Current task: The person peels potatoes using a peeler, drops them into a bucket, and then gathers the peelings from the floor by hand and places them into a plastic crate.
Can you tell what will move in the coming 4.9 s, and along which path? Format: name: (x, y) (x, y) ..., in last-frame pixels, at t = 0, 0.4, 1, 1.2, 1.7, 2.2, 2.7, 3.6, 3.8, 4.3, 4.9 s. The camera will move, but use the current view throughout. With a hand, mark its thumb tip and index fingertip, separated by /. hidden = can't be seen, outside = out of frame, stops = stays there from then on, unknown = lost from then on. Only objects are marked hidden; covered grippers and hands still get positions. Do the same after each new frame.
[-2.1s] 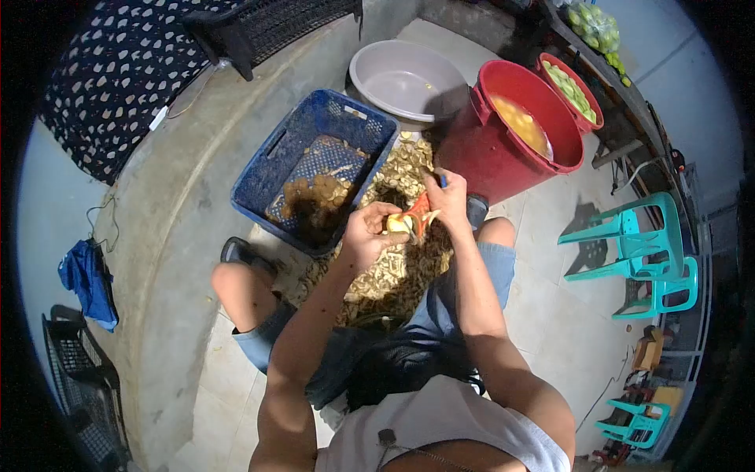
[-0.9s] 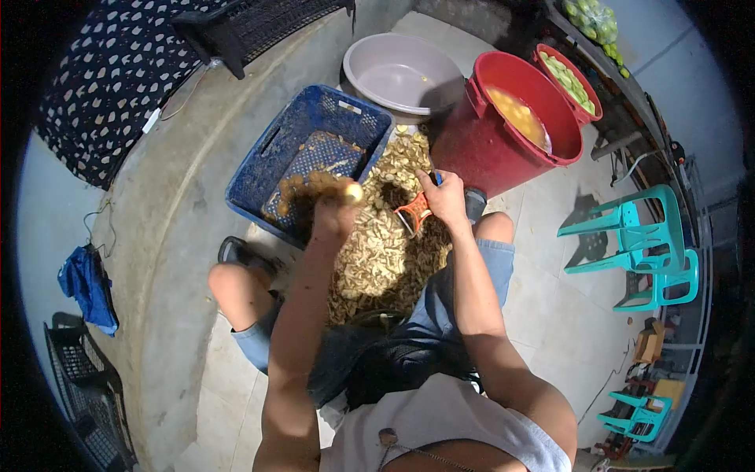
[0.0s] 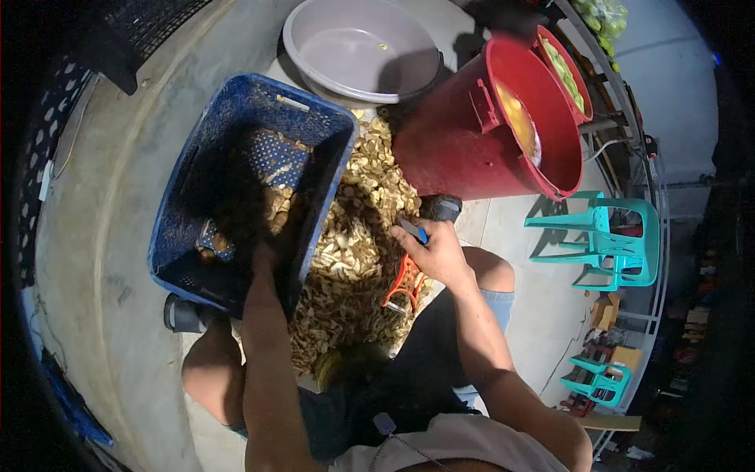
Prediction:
orange peeler: (405, 283) (408, 291) (418, 298) (413, 289) (399, 310) (405, 304) (410, 303) (414, 293) (412, 306) (414, 308) (418, 305)
blue-handled knife: (415, 231) (419, 240) (442, 253) (447, 253) (435, 280) (439, 270) (450, 268) (451, 259) (450, 268) (454, 269) (457, 267)
small potato: hidden hidden (307, 276) (371, 366) (358, 358) (361, 365) (363, 364) (370, 372) (370, 370) (373, 378) (375, 382)
oval potato: hidden hidden (326, 241) (392, 341) (382, 346) (391, 352) (394, 349) (400, 356) (401, 355) (401, 364) (406, 369)
left hand: (274, 251)/(264, 241) (279, 249)/(268, 244) (295, 239)/(319, 218) (389, 354)/(405, 313) (388, 358)/(376, 325) (393, 363)/(389, 335) (397, 360)/(389, 335) (403, 371)/(397, 340) (403, 368)/(395, 339) (407, 373)/(401, 350) (409, 380)/(405, 355)
right hand: (399, 234)/(408, 237) (400, 238)/(416, 247) (421, 256)/(427, 257) (423, 253)/(422, 262) (419, 276)/(419, 282) (428, 269)/(428, 252) (438, 269)/(435, 260) (441, 265)/(442, 248) (435, 272)/(434, 252) (440, 268)/(438, 255) (446, 267)/(443, 254)

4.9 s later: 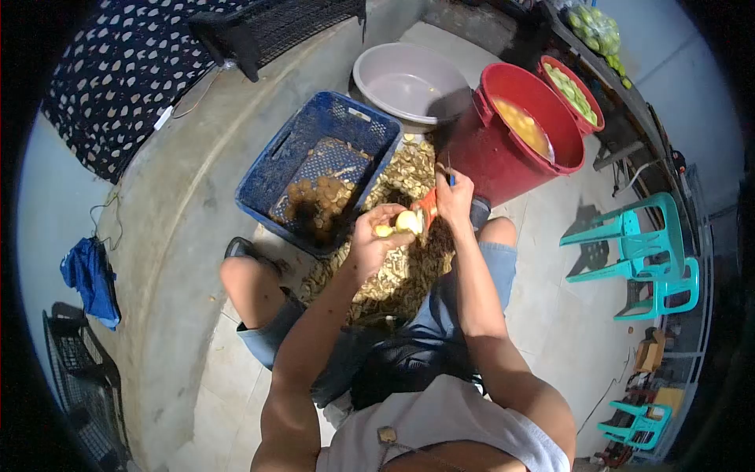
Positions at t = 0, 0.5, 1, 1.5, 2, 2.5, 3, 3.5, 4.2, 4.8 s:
oval potato: (406, 222) (406, 220) (399, 212) (403, 221) (402, 218) (401, 218) (404, 219) (404, 219) (399, 215) (389, 205)
left hand: (408, 234)/(405, 209) (407, 229)/(405, 208) (396, 218)/(395, 202) (403, 234)/(401, 209) (401, 232)/(400, 209) (402, 230)/(400, 206) (406, 231)/(403, 208) (406, 232)/(402, 208) (397, 221)/(396, 204) (383, 209)/(389, 193)

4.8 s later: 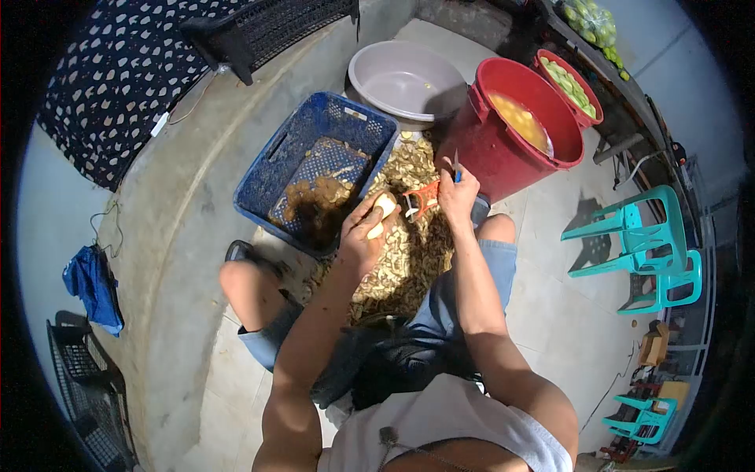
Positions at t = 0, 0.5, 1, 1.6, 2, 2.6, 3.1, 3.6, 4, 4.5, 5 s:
orange peeler: (422, 197) (427, 201) (422, 205) (423, 200) (421, 203) (423, 198) (420, 199) (411, 209) (422, 207) (407, 213) (407, 211)
blue-handled knife: (457, 173) (453, 174) (443, 177) (453, 176) (453, 175) (451, 173) (451, 175) (438, 179) (455, 179) (436, 183) (433, 180)
small potato: (374, 230) (375, 230) (376, 231) (385, 241) (380, 235) (373, 231) (382, 239) (413, 274) (387, 236) (373, 240) (380, 229)
oval potato: (385, 205) (401, 226) (402, 227) (398, 217) (387, 209) (394, 218) (401, 210) (420, 256) (385, 215) (370, 224) (387, 222)
left hand: (378, 209)/(384, 193) (404, 239)/(401, 217) (407, 243)/(405, 218) (392, 225)/(396, 214) (378, 207)/(386, 198) (395, 226)/(393, 208) (390, 220)/(393, 211) (406, 238)/(432, 245) (374, 208)/(397, 206) (360, 209)/(377, 214) (370, 216)/(381, 220)
right hand: (445, 165)/(448, 164) (437, 166)/(441, 176) (429, 172)/(436, 182) (438, 167)/(440, 171) (438, 166)/(441, 169) (437, 168)/(442, 177) (438, 170)/(442, 171) (428, 178)/(436, 182) (442, 170)/(445, 176) (421, 175)/(426, 187) (426, 183)/(433, 186)

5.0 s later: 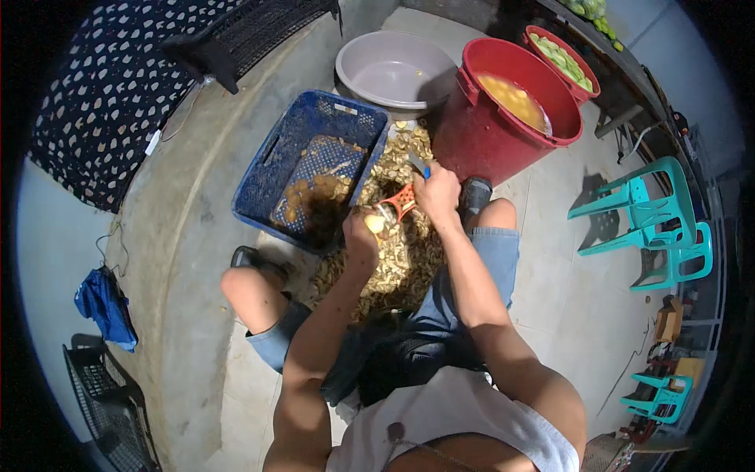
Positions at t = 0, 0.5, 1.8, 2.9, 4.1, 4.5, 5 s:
orange peeler: (400, 203) (475, 186) (424, 191) (404, 187) (421, 193) (412, 203) (413, 201)
blue-handled knife: (423, 169) (499, 167) (433, 153) (414, 157) (444, 169) (435, 172) (437, 171)
small potato: (374, 224) (379, 275) hidden hidden hidden hidden hidden
oval potato: (380, 216) (383, 260) hidden hidden hidden hidden hidden
larger potato: hidden hidden hidden (350, 184) (391, 219) stops
left hand: (362, 211)/(374, 214) (383, 243)/(388, 252) (302, 201)/(301, 205) (355, 182)/(349, 177) (395, 233)/(395, 208) (393, 228)/(390, 206) (393, 224)/(390, 202)
right hand: (416, 173)/(425, 176) (488, 149)/(482, 169) (414, 149)/(422, 162) (396, 154)/(415, 167) (431, 168)/(434, 171) (426, 168)/(429, 169) (424, 167)/(425, 163)

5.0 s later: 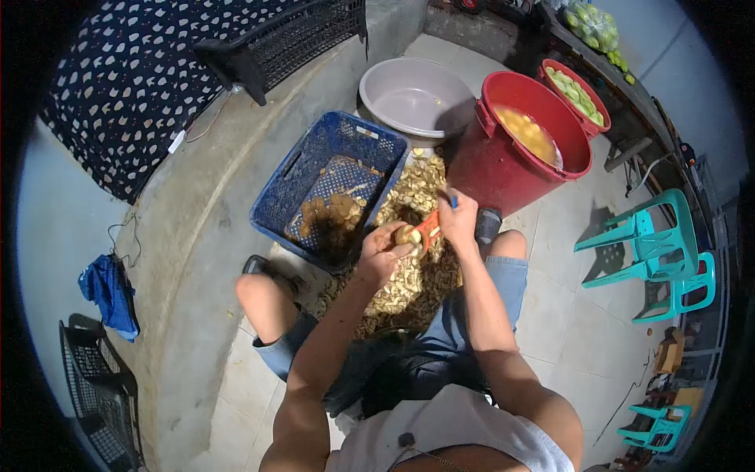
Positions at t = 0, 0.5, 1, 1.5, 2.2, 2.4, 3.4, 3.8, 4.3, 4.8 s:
orange peeler: (428, 227) (433, 216) (435, 214) (430, 216) (428, 227) (436, 214) (438, 215) (434, 221) (438, 215) (433, 218)
blue-handled knife: (453, 199) (460, 193) (461, 190) (457, 192) (453, 198) (463, 193) stops
right hand: (441, 195)/(443, 191) (448, 185)/(451, 192) (448, 186)/(451, 187) (447, 187)/(450, 192) (443, 189)/(446, 191) (451, 184)/(453, 190) (453, 185)/(456, 193) (447, 186)/(449, 184) stops

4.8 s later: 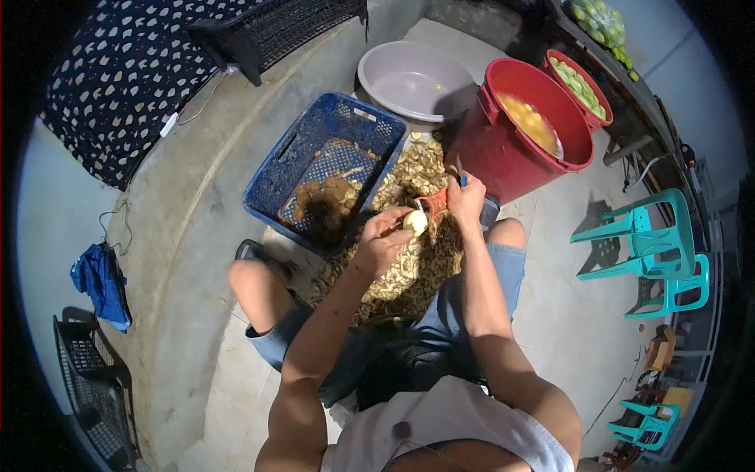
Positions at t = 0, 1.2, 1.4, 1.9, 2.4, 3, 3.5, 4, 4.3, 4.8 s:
orange peeler: (433, 204) (438, 200) (434, 201) (428, 214) (427, 219) (430, 207) stops
larger potato: (414, 222) (408, 219) (410, 217) (404, 225) (410, 231) (408, 228) (408, 223) (398, 218) (403, 223) (407, 218)
left hand: (411, 234)/(415, 212) (401, 225)/(409, 206) (403, 222)/(413, 205) (410, 238)/(408, 214) (417, 245)/(413, 222) (415, 239)/(413, 219) (403, 221)/(411, 213) (396, 224)/(394, 205) (403, 229)/(403, 213) (406, 224)/(404, 210)
right hand: (451, 174)/(455, 169) (451, 175)/(453, 172) (454, 173)/(457, 173) (442, 176)/(445, 180) (435, 179)/(443, 183) (444, 175)/(450, 180) (444, 176)/(447, 177) (443, 172)/(446, 186) (443, 170)/(447, 185) (446, 172)/(446, 177)

